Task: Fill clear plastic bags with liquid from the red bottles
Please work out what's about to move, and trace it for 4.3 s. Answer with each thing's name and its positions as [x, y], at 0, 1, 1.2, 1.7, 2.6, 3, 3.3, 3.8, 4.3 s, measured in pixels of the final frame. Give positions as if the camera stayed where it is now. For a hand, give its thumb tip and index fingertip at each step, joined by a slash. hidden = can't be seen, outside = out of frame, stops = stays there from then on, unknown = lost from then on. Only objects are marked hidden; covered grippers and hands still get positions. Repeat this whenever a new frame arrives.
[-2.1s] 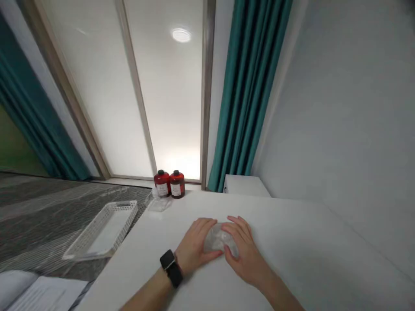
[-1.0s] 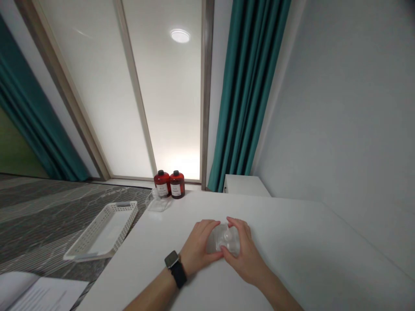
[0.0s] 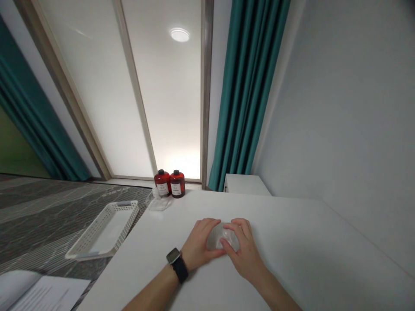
white pump top with tube: [225, 233] [228, 234] [227, 232] [226, 233] [227, 234] [236, 227] [239, 223] [236, 224] [235, 224]
left hand: [224, 249]/[222, 223] [224, 254]/[223, 224] [224, 253]/[221, 224] [223, 250]/[222, 225] [224, 252]/[223, 225] [219, 250]/[218, 222] [216, 245]/[216, 221] [215, 240]/[214, 217] [214, 239]/[213, 216]
right hand: [225, 239]/[223, 229] [227, 236]/[229, 219] [229, 237]/[228, 220] [225, 242]/[224, 220] [227, 239]/[225, 222] [239, 228]/[240, 222] [244, 222]/[244, 217] [242, 222]/[244, 222] [243, 221]/[243, 224]

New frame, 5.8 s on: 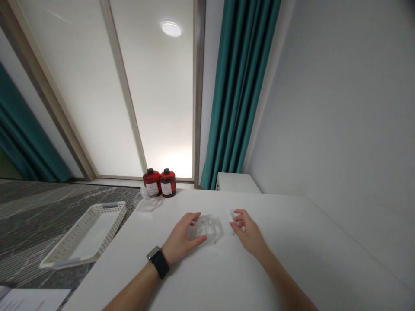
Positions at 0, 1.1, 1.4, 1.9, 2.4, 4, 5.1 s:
red bottle with white label: [168, 184] [168, 184] [168, 184] [168, 184] [168, 184] hidden [171, 208]
black bottle cap: [167, 171] [167, 171] [167, 171] [167, 171] [167, 171] hidden [172, 188]
right hand: [233, 222]/[234, 214] [239, 219]/[238, 213] [239, 220]/[238, 212] [237, 219]/[233, 210] [214, 242]/[214, 215] [215, 241]/[217, 219] [173, 210]/[176, 186]

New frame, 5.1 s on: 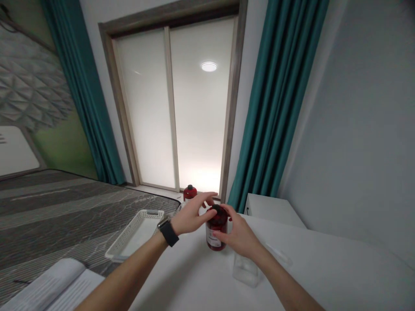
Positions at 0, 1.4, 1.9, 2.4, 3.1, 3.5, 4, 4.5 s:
clear plastic container: [247, 268] [246, 256] [249, 259] [252, 262] [271, 260] [273, 261] [264, 275] [264, 275]
red bottle with white label: [217, 230] [283, 257] [261, 254] [224, 234] [229, 249] stops
black bottle cap: [219, 210] [289, 226] [266, 228] [224, 211] [230, 232] stops
left hand: [214, 212]/[218, 197] [247, 275]/[245, 238] [264, 281]/[251, 227] [228, 241]/[216, 213] [231, 260]/[223, 231] [231, 262]/[225, 230] [228, 257]/[223, 229] [230, 260]/[224, 230]
right hand: [215, 231]/[218, 206] [286, 252]/[283, 225] [260, 259]/[261, 222] [256, 280]/[257, 233] [273, 272]/[273, 235] [273, 270]/[273, 235] [273, 253]/[265, 246] [226, 233]/[227, 229]

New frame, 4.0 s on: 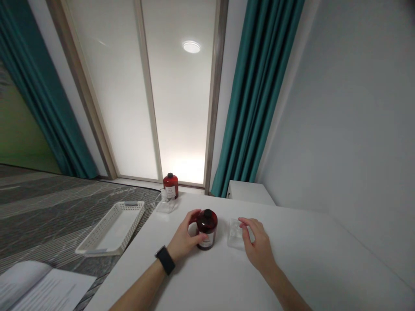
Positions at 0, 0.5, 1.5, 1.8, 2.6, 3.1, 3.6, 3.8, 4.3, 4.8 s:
right hand: [244, 226]/[238, 222] [203, 214]/[205, 211] [204, 218]/[207, 217] [209, 219]/[203, 221] [211, 219]/[202, 215] [208, 218]/[202, 213] stops

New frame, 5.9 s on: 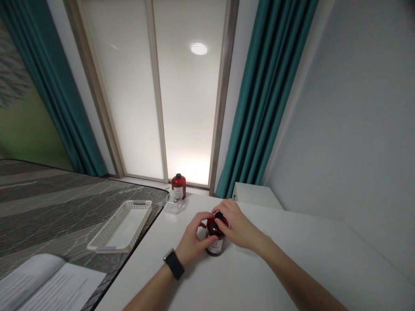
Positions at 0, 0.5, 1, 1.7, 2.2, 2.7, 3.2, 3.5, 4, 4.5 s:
black bottle cap: [219, 215] [220, 214] [245, 217] [280, 244] [281, 245] [284, 245] stops
right hand: [219, 219]/[213, 218] [222, 216]/[213, 217] [243, 219]/[242, 218] [278, 244]/[278, 243] [279, 247]/[275, 235] [285, 249]/[279, 235] [285, 248]/[281, 231] [271, 244]/[265, 231] [221, 242]/[226, 213] [220, 246]/[229, 215]

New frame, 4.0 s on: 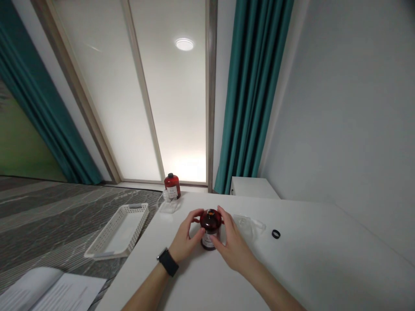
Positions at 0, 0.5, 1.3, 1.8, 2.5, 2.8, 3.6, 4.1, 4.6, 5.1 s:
clear plastic container: [244, 230] [244, 230] [244, 230] [242, 225] [220, 229] [219, 230] [218, 231] [220, 234] [220, 237] [221, 240]
red bottle with white label: [210, 229] [211, 232] [240, 256] [253, 255] [246, 239] [246, 234] [245, 233] [246, 233] [247, 241] [251, 244]
left hand: [205, 227]/[205, 212] [208, 232]/[207, 214] [223, 240]/[227, 228] [244, 236]/[246, 215] [219, 237]/[220, 217] [217, 238]/[216, 215] [213, 239]/[211, 217] [217, 243]/[215, 219] [217, 248]/[216, 220] [220, 251]/[217, 220]
right hand: [213, 236]/[217, 207] [214, 240]/[221, 209] [246, 270]/[245, 229] [259, 268]/[259, 228] [250, 247]/[252, 215] [247, 240]/[252, 213] [251, 242]/[252, 219] [243, 243]/[247, 216] [243, 249]/[244, 221] [250, 259]/[251, 225]

